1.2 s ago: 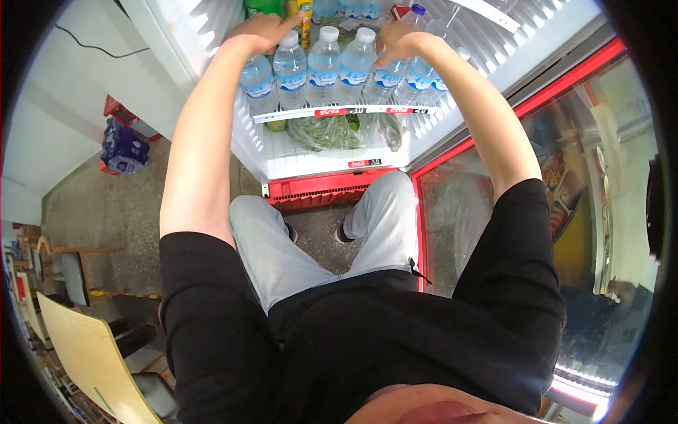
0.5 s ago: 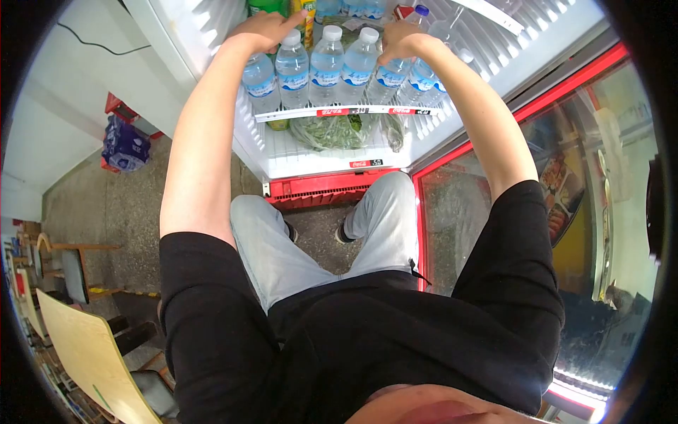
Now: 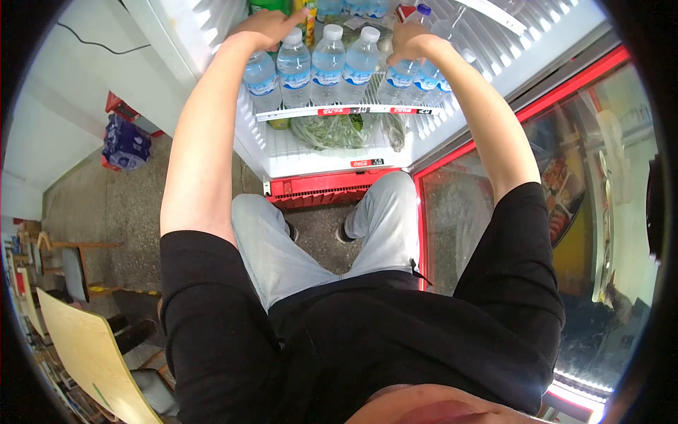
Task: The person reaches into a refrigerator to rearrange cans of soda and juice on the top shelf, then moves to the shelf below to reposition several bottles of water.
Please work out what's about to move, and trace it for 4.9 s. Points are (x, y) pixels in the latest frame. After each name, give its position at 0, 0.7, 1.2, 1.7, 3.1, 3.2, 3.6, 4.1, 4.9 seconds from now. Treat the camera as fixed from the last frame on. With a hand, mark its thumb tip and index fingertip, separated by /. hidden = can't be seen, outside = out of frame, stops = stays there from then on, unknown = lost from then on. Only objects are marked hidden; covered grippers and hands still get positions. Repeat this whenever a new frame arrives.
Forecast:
left hand: (307, 10)/(276, 42) (309, 10)/(276, 42) (310, 10)/(278, 41) (308, 11)/(282, 31) (311, 14)/(276, 45) (311, 14)/(277, 45) (311, 15)/(279, 45) (315, 14)/(282, 45) (319, 23)/(290, 44)
right hand: (392, 63)/(402, 50) (395, 68)/(396, 51) (389, 62)/(399, 53) (392, 43)/(392, 39) (357, 61)/(351, 41) (360, 67)/(351, 44) (367, 68)/(360, 43) (369, 63)/(369, 40) (313, 19)/(331, 31)

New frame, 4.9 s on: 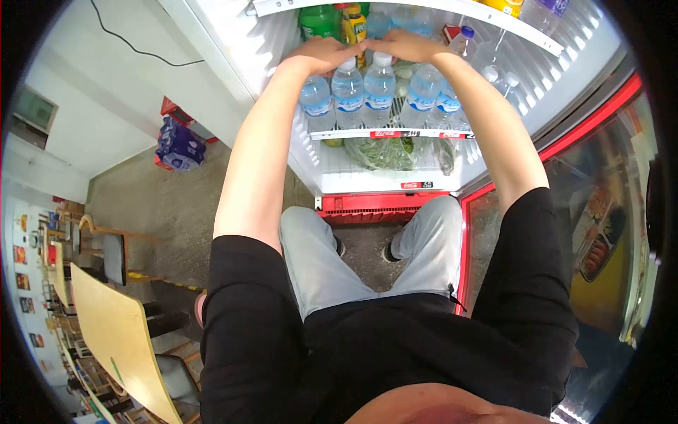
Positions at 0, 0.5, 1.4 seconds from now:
left hand: (368, 48)/(342, 68) (362, 75)/(345, 64) (361, 74)/(347, 56)
right hand: (362, 44)/(380, 55) (368, 74)/(379, 59) (376, 70)/(374, 60)

